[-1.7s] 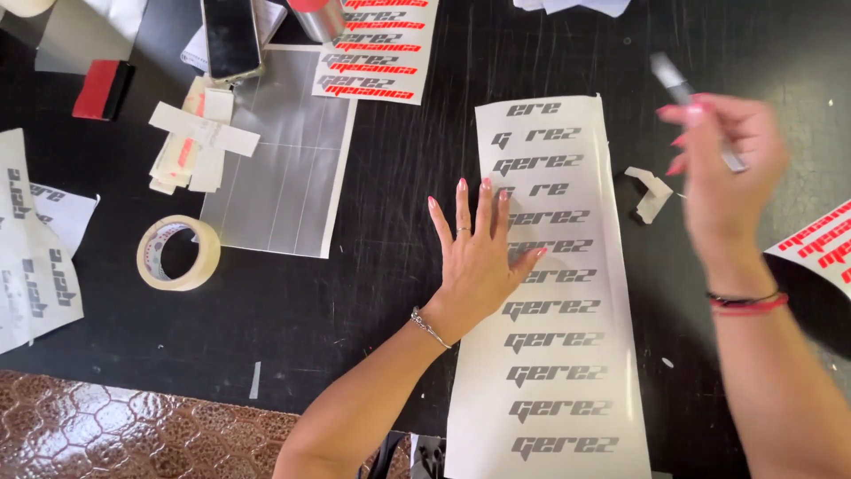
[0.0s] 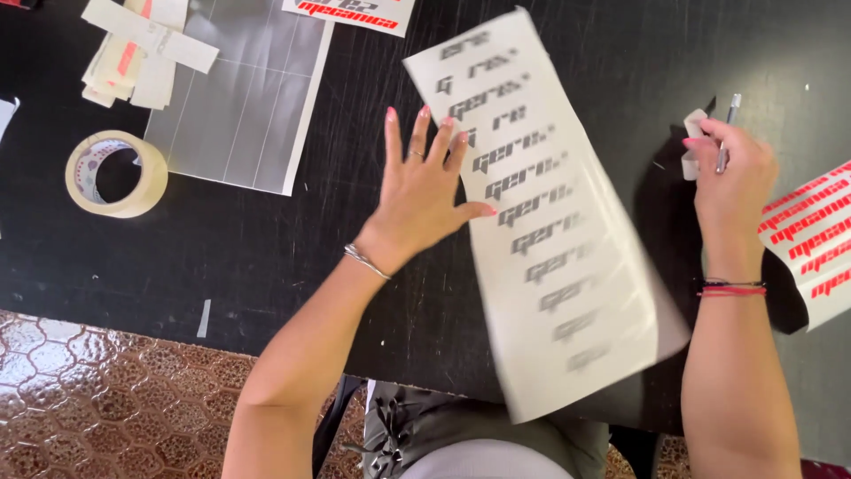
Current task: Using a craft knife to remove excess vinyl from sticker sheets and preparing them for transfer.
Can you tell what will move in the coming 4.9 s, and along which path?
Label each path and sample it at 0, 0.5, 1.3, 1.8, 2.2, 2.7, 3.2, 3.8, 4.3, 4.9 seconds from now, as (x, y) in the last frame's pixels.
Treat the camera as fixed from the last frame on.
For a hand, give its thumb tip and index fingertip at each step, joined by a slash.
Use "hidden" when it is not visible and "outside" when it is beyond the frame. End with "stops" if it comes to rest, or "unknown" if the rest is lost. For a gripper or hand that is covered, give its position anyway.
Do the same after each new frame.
white sticker sheet with gray lettering: (545, 213) (555, 285) (548, 265) (549, 265) (550, 265) (551, 265) (550, 265) (545, 260) (538, 260) (527, 271)
silver craft knife: (727, 133) (621, 211) (474, 263) (462, 279) (463, 278) (465, 275) (467, 277) (464, 269) (502, 252) (579, 305)
gray vinyl letter e: (451, 52) (420, 224) (416, 228) (416, 228) (416, 228) (416, 228) (416, 228) (419, 229) (454, 193) (522, 260)
crumpled scrap of masking tape: (694, 144) (649, 168) stops
left hand: (500, 212)/(463, 132) (544, 347)/(496, 291) (424, 262)/(412, 255) (426, 259)/(407, 257) (427, 260)/(408, 257) (428, 261)/(409, 255) (427, 259)/(407, 235) (422, 259)/(415, 233) (418, 255)/(405, 220) (434, 272)/(442, 275)
right hand: (700, 138)/(699, 127) (627, 207)/(599, 225) (467, 280)/(469, 265) (462, 282)/(464, 282) (467, 281)/(471, 284) (469, 278)/(472, 281) (467, 281)/(469, 281) (473, 275)/(467, 273) (503, 273)/(505, 275) (587, 315)/(582, 311)

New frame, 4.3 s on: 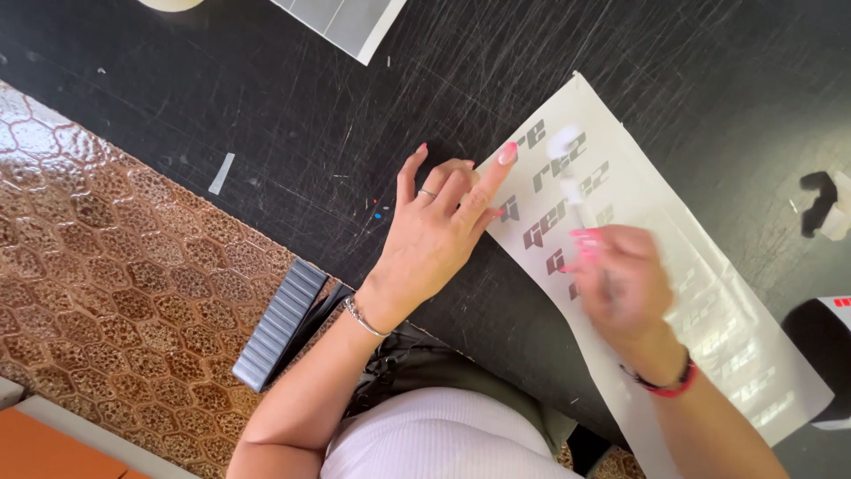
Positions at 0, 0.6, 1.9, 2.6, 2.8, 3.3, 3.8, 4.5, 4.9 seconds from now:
white sticker sheet with gray lettering: (645, 266) (629, 275) (617, 268) (621, 272) stops
silver craft knife: (586, 233) (639, 321) (597, 331) (612, 393) (607, 386) (599, 398) (615, 353) (610, 330) (607, 329)
gray vinyl letter e: (564, 142) (598, 248) (569, 263) (589, 334) (582, 325) (570, 344) (584, 284) (581, 259) (579, 257)
left hand: (495, 199)/(508, 154) (514, 228)/(520, 235) (540, 272)/(531, 260) (539, 269)/(529, 264) (538, 266)/(528, 267) (536, 265)/(534, 266) (538, 266)/(533, 267) (541, 299)/(539, 268) (535, 282)/(522, 282)
right hand: (578, 257)/(575, 258) (639, 333)/(642, 329) (607, 346)/(605, 345) (635, 422)/(633, 426) (631, 411)/(629, 417) (624, 434)/(625, 436) (635, 375)/(612, 376) (618, 349)/(616, 342) (614, 350)/(615, 342)

